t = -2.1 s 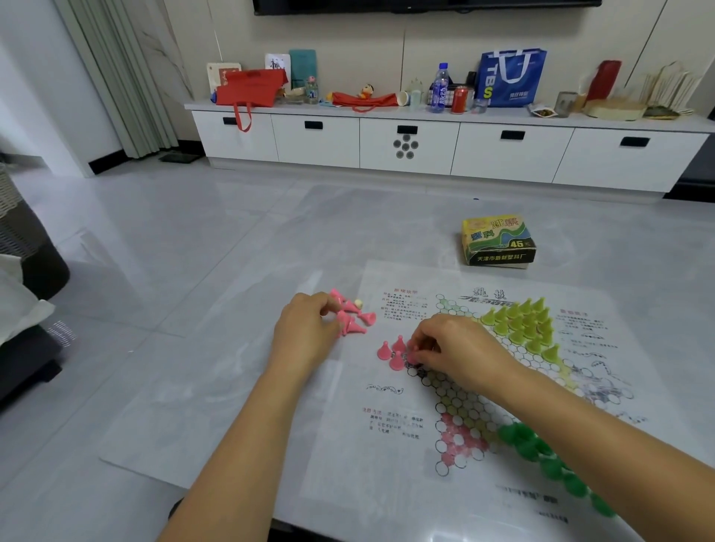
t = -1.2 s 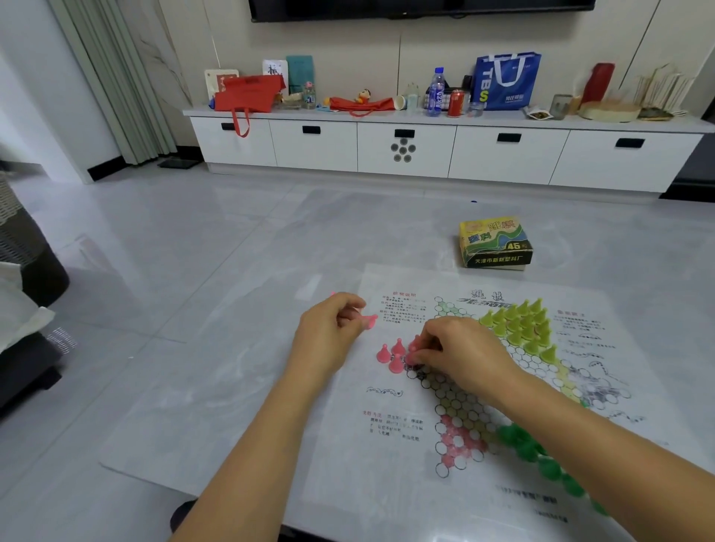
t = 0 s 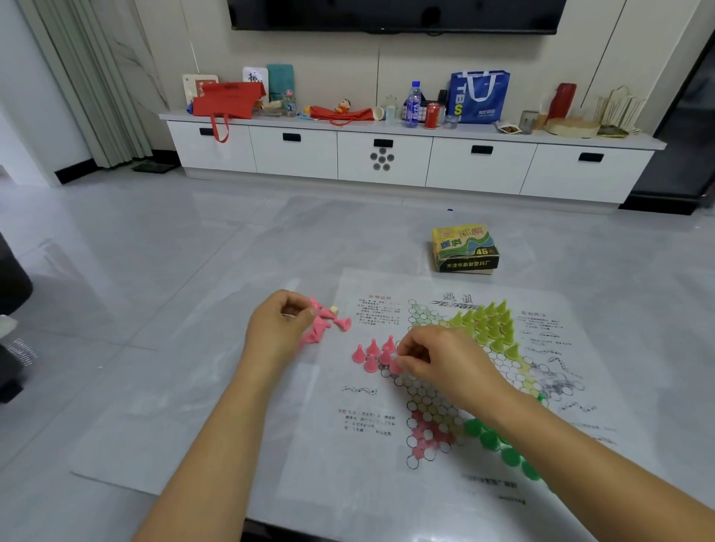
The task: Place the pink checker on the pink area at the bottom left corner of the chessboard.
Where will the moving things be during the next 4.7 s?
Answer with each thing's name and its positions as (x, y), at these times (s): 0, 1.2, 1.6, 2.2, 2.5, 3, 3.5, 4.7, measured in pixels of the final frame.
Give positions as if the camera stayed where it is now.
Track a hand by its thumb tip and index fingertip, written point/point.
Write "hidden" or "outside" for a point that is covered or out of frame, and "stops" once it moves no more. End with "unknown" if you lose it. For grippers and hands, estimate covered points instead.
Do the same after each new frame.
pink cone checker: hidden (300, 340) (337, 322) (408, 317) (406, 341) stops
pink cone checker: hidden hidden hidden hidden hidden hidden (319, 334) (344, 325)
left hand: (313, 308)/(314, 307) (300, 340)/(299, 332) (341, 321)/(338, 305) (355, 313)/(349, 304) (312, 312)/(310, 307) (323, 328)/(314, 326) (327, 328)/(322, 333) (343, 323)/(346, 318)
right hand: (394, 356)/(395, 357) (381, 356)/(383, 356) (391, 339)/(389, 328) (403, 314)/(410, 315) (401, 333)/(407, 331) (399, 334)/(401, 331) (404, 337)/(402, 331) (408, 334)/(404, 316)

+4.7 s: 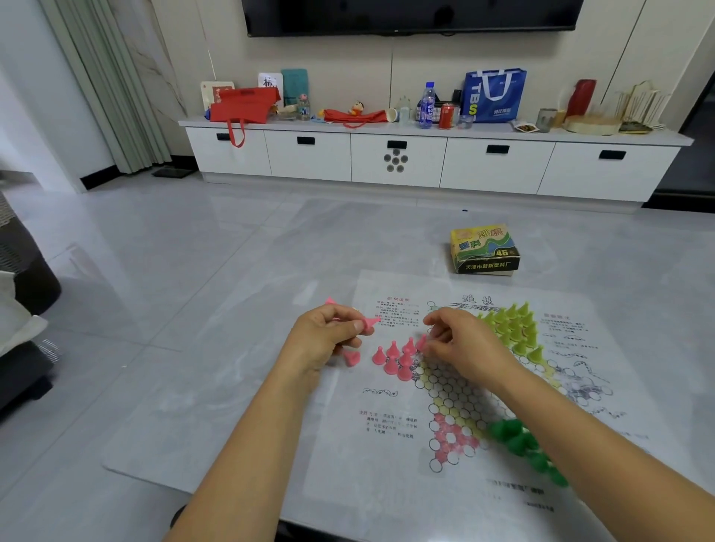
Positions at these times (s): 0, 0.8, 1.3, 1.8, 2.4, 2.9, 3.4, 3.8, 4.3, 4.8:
pink cone checker: (364, 326) (432, 352) (424, 357) stops
pink cone checker: (351, 358) (351, 358) (351, 358) (353, 339) (405, 337) (423, 367) stops
pink cone checker: hidden hidden hidden hidden hidden hidden hidden (331, 319) (343, 320) (412, 341)
left hand: (363, 325)/(366, 320) (344, 344)/(344, 334) (345, 357)/(358, 342) (348, 342)/(353, 339) (402, 339)/(404, 328) (366, 322)/(362, 316) (346, 324)/(347, 321) (334, 325)/(343, 312) (351, 322)/(354, 317) (411, 345)/(404, 338)
right hand: (427, 337)/(423, 318) (432, 341)/(435, 343) (419, 347)/(423, 343) (416, 348)/(421, 345) (401, 334)/(404, 332) (420, 361)/(425, 361) (417, 362)/(418, 358) (416, 361)/(420, 358) (422, 358)/(421, 354) (414, 336)/(414, 332)

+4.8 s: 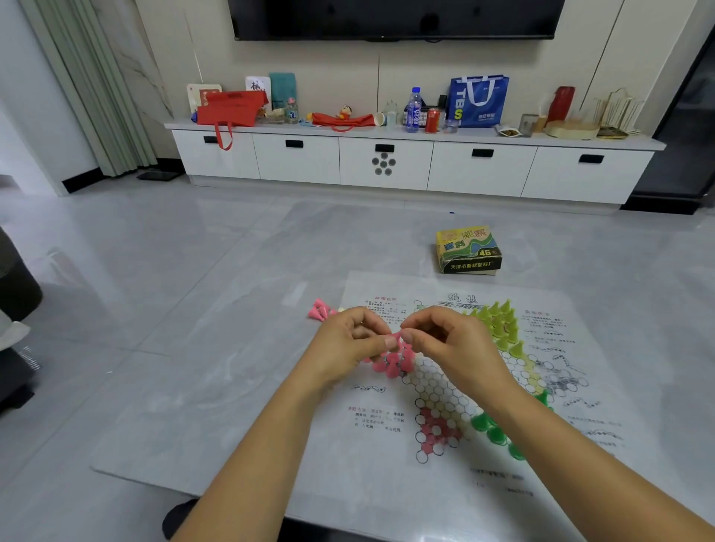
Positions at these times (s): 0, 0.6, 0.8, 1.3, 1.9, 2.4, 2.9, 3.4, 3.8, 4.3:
pink cone checker: (398, 338) (408, 373) (408, 377) stops
pink cone checker: (351, 324) (351, 324) (351, 324) (351, 324) (384, 306) (423, 314) (419, 335) stops
left hand: (398, 341)/(391, 335) (347, 323)/(344, 319) (329, 321)/(328, 319) (341, 317)/(349, 306) (383, 311)/(379, 301) (398, 317)/(392, 298) (327, 314)/(325, 308) (331, 315)/(329, 312) (330, 316)/(325, 315) (331, 315)/(335, 307)
right hand: (399, 333)/(400, 329) (408, 361)/(408, 361) (408, 365)/(406, 363) (403, 365)/(402, 360) (424, 329)/(419, 324) (428, 312)/(426, 312) (415, 326)/(422, 324) (419, 326)/(422, 325) (420, 331)/(420, 328) (420, 330)/(422, 321)

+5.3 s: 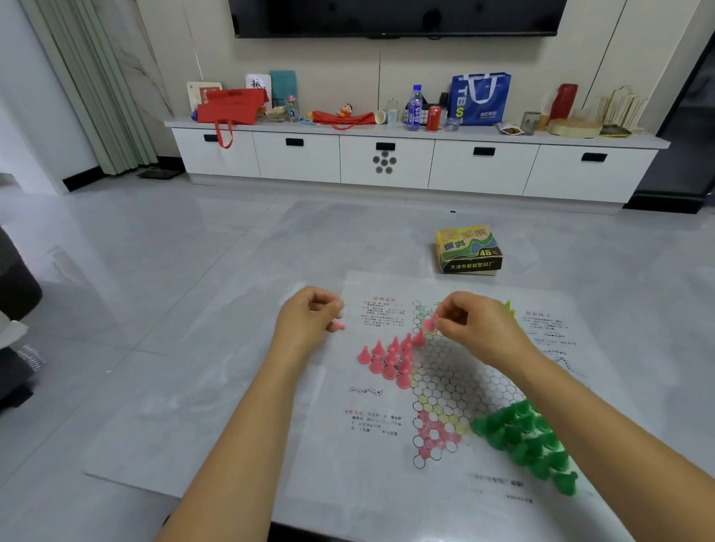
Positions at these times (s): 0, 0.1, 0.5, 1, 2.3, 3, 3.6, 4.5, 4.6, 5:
pink cone checker: (429, 325) (426, 343) (421, 351) stops
pink cone checker: (337, 326) (337, 326) (337, 326) (337, 326) (413, 322) (419, 362) stops
pink cone checker: hidden hidden hidden hidden (319, 304) hidden hidden (319, 330) (325, 330) (401, 337)
pink cone checker: hidden hidden (326, 314) (326, 314) (326, 314) (326, 314) (325, 318) (332, 340) stops
left hand: (338, 303)/(338, 303) (328, 307)/(324, 306) (329, 324)/(327, 308) (334, 318)/(331, 302) (413, 327)/(405, 319) (328, 307)/(322, 294) (323, 315)/(329, 312) (319, 340)/(326, 340) (324, 331)/(326, 330) (400, 331)/(388, 335)
right hand: (429, 318)/(433, 320) (427, 336)/(430, 335) (421, 338)/(423, 336) (420, 342)/(423, 338) (409, 319)/(409, 319) (417, 356)/(418, 351) (416, 357)/(420, 354) (417, 358)/(421, 351) (424, 348)/(425, 344) (400, 339)/(404, 335)

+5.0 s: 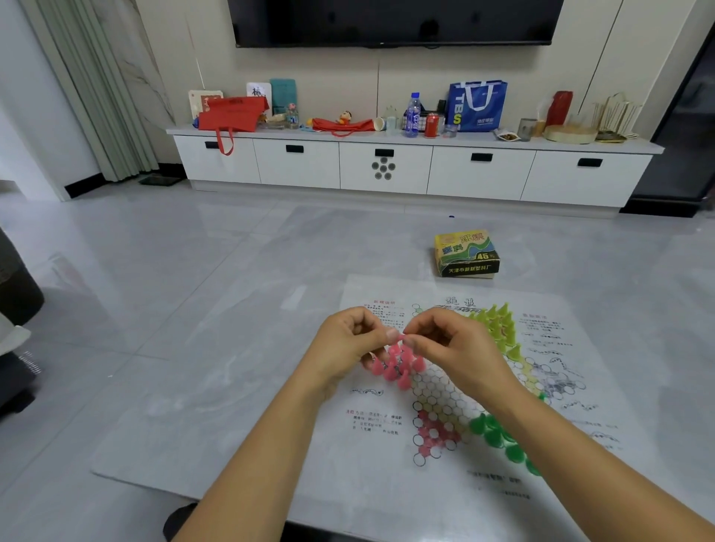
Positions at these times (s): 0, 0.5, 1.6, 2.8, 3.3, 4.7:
pink cone checker: (401, 338) (420, 375) stops
pink cone checker: (334, 342) (334, 342) (359, 326) (420, 389) stops
small cream die: (340, 315) (340, 315) (340, 315) (340, 315) (340, 315) (458, 358)
left hand: (400, 333)/(388, 336) (341, 320)/(337, 323) (366, 332)/(367, 316) (325, 325)/(329, 313) (329, 327)/(326, 315) (374, 307)/(373, 298)
right hand: (400, 340)/(403, 336) (423, 363)/(420, 362) (418, 349)/(417, 339) (420, 378)/(424, 376) (417, 377)/(416, 373) (459, 353)/(455, 347)

